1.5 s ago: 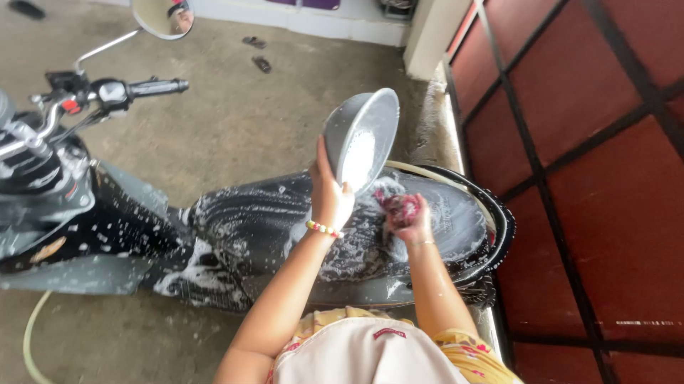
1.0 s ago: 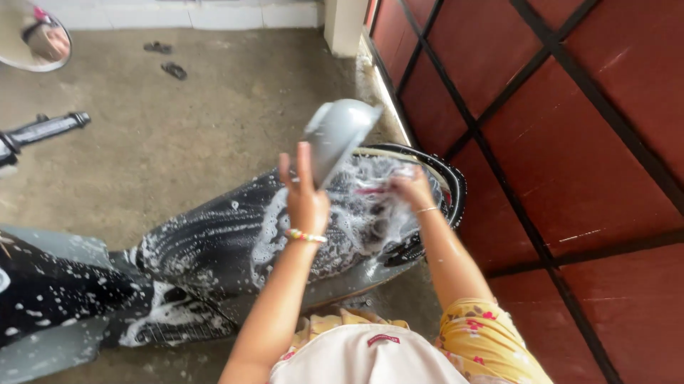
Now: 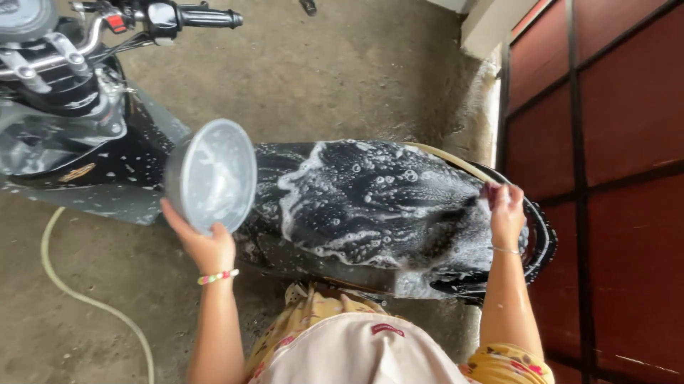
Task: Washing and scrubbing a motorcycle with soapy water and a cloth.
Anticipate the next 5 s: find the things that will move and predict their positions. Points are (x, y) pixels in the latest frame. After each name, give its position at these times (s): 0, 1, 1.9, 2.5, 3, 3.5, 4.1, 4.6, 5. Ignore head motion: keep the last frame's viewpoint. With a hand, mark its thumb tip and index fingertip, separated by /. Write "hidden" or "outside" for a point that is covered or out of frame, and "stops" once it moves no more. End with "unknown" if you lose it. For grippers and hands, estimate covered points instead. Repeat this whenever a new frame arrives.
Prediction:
gray plastic basin: (212, 177) (243, 187) (231, 214) (374, 225) (457, 370) (386, 363) (405, 334) (403, 312) (403, 312)
pink and white cloth: (494, 190) (405, 177) (311, 148) (360, 181) (407, 212) (411, 216) (417, 221) (525, 240) (517, 237)
pale yellow water hose: (460, 163) (460, 163) (460, 163) (460, 163) (460, 163) (460, 163) (460, 163) (501, 226) (502, 229)
left hand: (211, 227)/(158, 200) (241, 230)/(200, 197) (221, 259)/(170, 235) (357, 256)/(357, 224) (431, 241)/(431, 212) (364, 231)/(352, 229) (410, 239)/(413, 229) (535, 273)/(542, 265) (528, 273)/(535, 263)
right hand: (496, 184)/(498, 184) (378, 191)/(388, 177) (308, 166)/(307, 146) (448, 264)/(452, 250) outside (417, 383)/outside (449, 325)/(456, 324) (495, 249)/(507, 243) (498, 263)/(498, 263)

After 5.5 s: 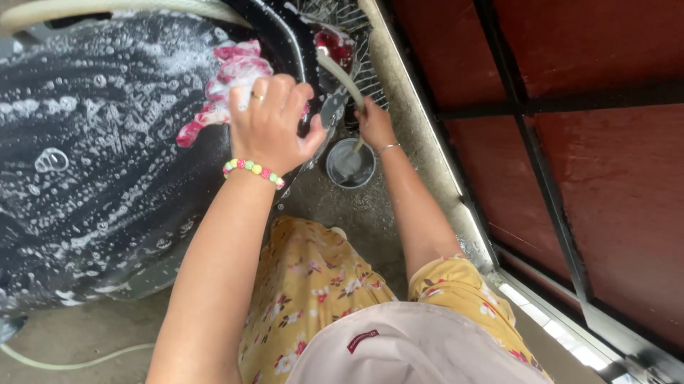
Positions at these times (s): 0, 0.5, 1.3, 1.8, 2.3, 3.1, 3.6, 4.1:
pink and white cloth: (232, 85) (227, 89) (211, 215) outside outside outside outside outside
pale yellow water hose: (340, 77) (347, 80) outside stops
left hand: (315, 117)/(305, 95) (314, 120)/(304, 100) (216, 217)/(214, 217) outside outside outside outside outside
right hand: (354, 113)/(356, 104) (367, 115)/(379, 79) (309, 261)/(308, 247) (47, 359)/(44, 329) outside outside (36, 288)/(18, 284) outside

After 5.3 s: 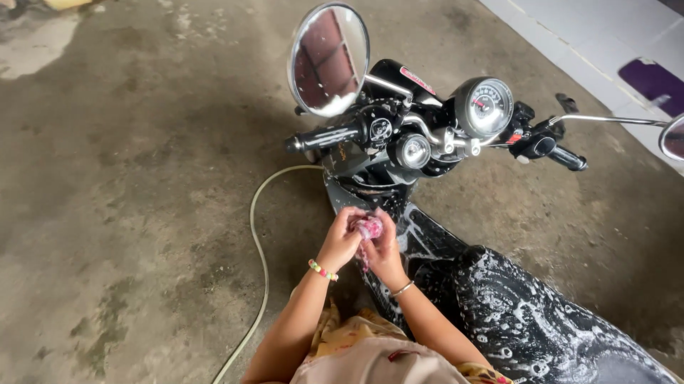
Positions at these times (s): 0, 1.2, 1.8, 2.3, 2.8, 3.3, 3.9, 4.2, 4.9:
pink and white cloth: (368, 227) (331, 111) (305, 141) (363, 195) (389, 146) (417, 121) (386, 185) (357, 198) hidden
left hand: (363, 229)/(363, 213) (314, 148)/(311, 134) (300, 158)/(326, 153) (334, 176)/(356, 174) (337, 181)/(346, 179) (307, 175)/(313, 174) (298, 178)/(301, 179) (280, 177)/(285, 178) (254, 184)/(258, 183)
right hand: (361, 241)/(376, 215) (338, 120)/(342, 101) (310, 159)/(308, 134) (352, 204)/(372, 187) (380, 162)/(392, 146) (409, 126)/(423, 115) (380, 195)/(381, 180) (391, 169)/(379, 161) (341, 126)/(333, 121)

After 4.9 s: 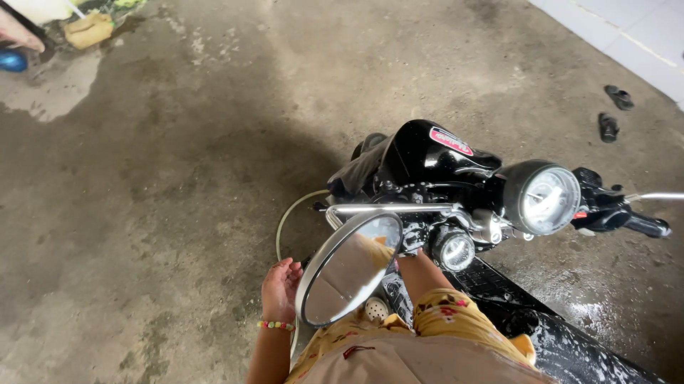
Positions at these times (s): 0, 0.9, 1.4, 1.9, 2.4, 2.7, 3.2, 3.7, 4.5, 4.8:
pink and white cloth: hidden (402, 258) (512, 239) (530, 239) (600, 161) (553, 196) (468, 172) (484, 205) (342, 210) (359, 213)
left hand: (284, 263)/(288, 260) (339, 251)/(326, 256) (343, 250)/(346, 246) (333, 248)/(340, 248) (326, 248)/(330, 250) (328, 248)/(333, 249) (358, 235)/(366, 238) (306, 216)/(312, 216) (194, 225)/(201, 223) (198, 208)/(205, 210)
right hand: (377, 200)/(366, 192) (456, 224)/(438, 222) (522, 241)/(528, 240) (573, 246)/(563, 234) outside/(682, 136) (532, 194)/(570, 182) (452, 185)/(466, 165) (494, 233)/(485, 224) (333, 225)/(342, 196) (367, 204)/(375, 210)

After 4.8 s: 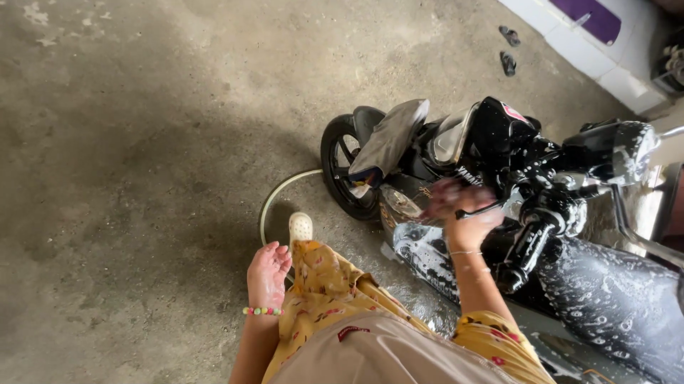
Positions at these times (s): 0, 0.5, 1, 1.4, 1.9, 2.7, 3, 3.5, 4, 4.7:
pink and white cloth: (449, 198) (498, 155) (510, 145) (499, 80) (511, 118) (527, 105) (515, 110) (548, 120) (509, 91) (556, 115)
left hand: (268, 246)/(275, 245) (295, 121)/(298, 123) (350, 99)/(354, 103) (357, 60)/(361, 66) (327, 7)/(330, 12) outside outside/(453, 3) outside outside (526, 44)/(526, 51)
right hand: (461, 188)/(462, 191) (508, 151)/(520, 149) (482, 151)/(513, 157) (489, 86)/(504, 87) (498, 112)/(516, 119) (516, 103)/(521, 115) (491, 103)/(516, 116) (509, 106)/(532, 119) (499, 97)/(524, 100) (536, 106)/(543, 120)

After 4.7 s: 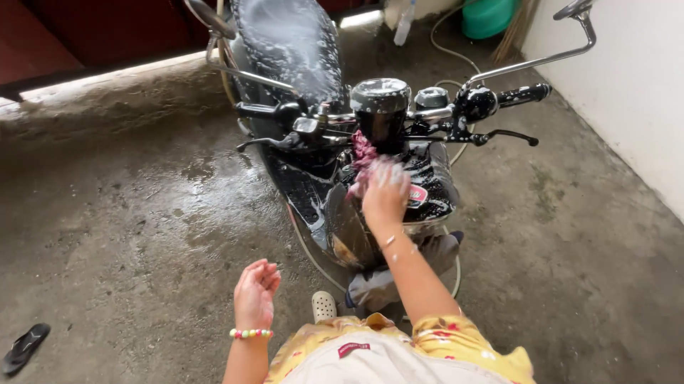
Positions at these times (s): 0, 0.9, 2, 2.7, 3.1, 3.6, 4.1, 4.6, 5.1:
pink and white cloth: (364, 160) (350, 153) (238, 145) (182, 59) (391, 158) (398, 133) (413, 121) (369, 151) (389, 171)
left hand: (257, 268)/(262, 261) (245, 189)/(252, 187) (199, 174)/(207, 173) (220, 171)/(229, 172) (252, 170)/(261, 171) (263, 169)/(270, 173) (295, 178)/(301, 181) (295, 186)/(301, 189) (297, 184)/(305, 187)
right hand: (373, 179)/(383, 162) (348, 160)/(356, 156) (248, 139)/(249, 131) (241, 78)/(247, 64) (390, 97)/(404, 96) (436, 134)/(446, 129) (473, 147)/(486, 129) (359, 158)/(367, 157) (410, 155)/(428, 150)

